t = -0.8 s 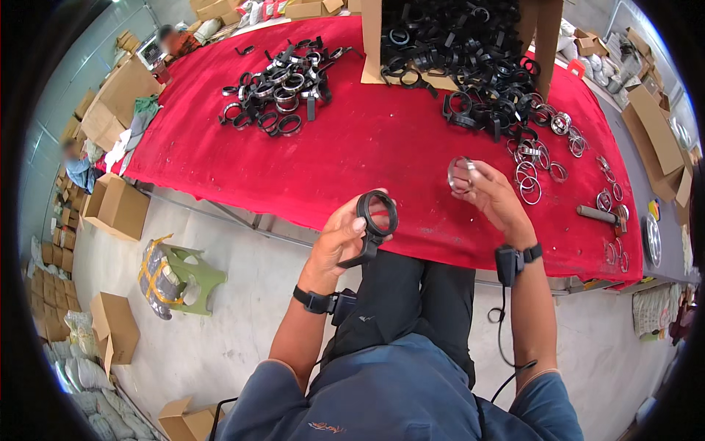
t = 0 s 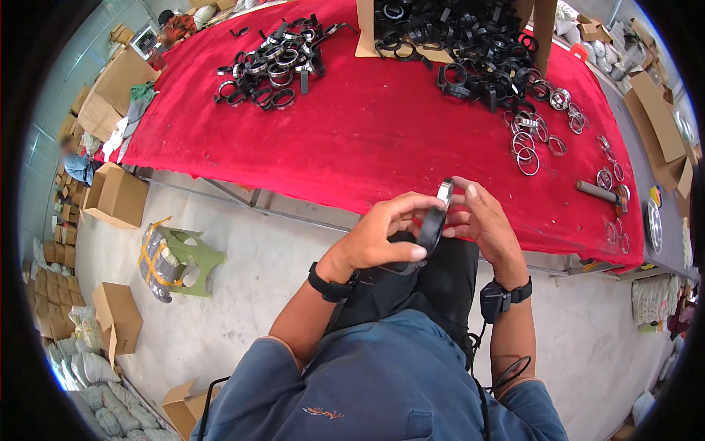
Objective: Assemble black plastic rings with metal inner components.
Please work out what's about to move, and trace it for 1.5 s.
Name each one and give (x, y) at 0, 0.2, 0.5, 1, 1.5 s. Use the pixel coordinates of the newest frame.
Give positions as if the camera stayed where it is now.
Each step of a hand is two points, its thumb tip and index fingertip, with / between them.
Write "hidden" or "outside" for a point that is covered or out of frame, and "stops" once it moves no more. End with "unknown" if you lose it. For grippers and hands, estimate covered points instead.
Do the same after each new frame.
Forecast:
black plastic ring with handle: (431, 230) (438, 247) (395, 225) (382, 208) (389, 202)
silver metal ring: (444, 196) (440, 204) (470, 202) (456, 215) (446, 214)
left hand: (421, 252)/(440, 203) (425, 278)/(450, 224) (382, 252)/(406, 186) (368, 230)/(381, 168) (380, 229)/(381, 161)
right hand: (468, 185)/(451, 180) (458, 192)/(441, 181) (504, 200)/(461, 165) (489, 241)/(460, 169) (462, 242)/(452, 170)

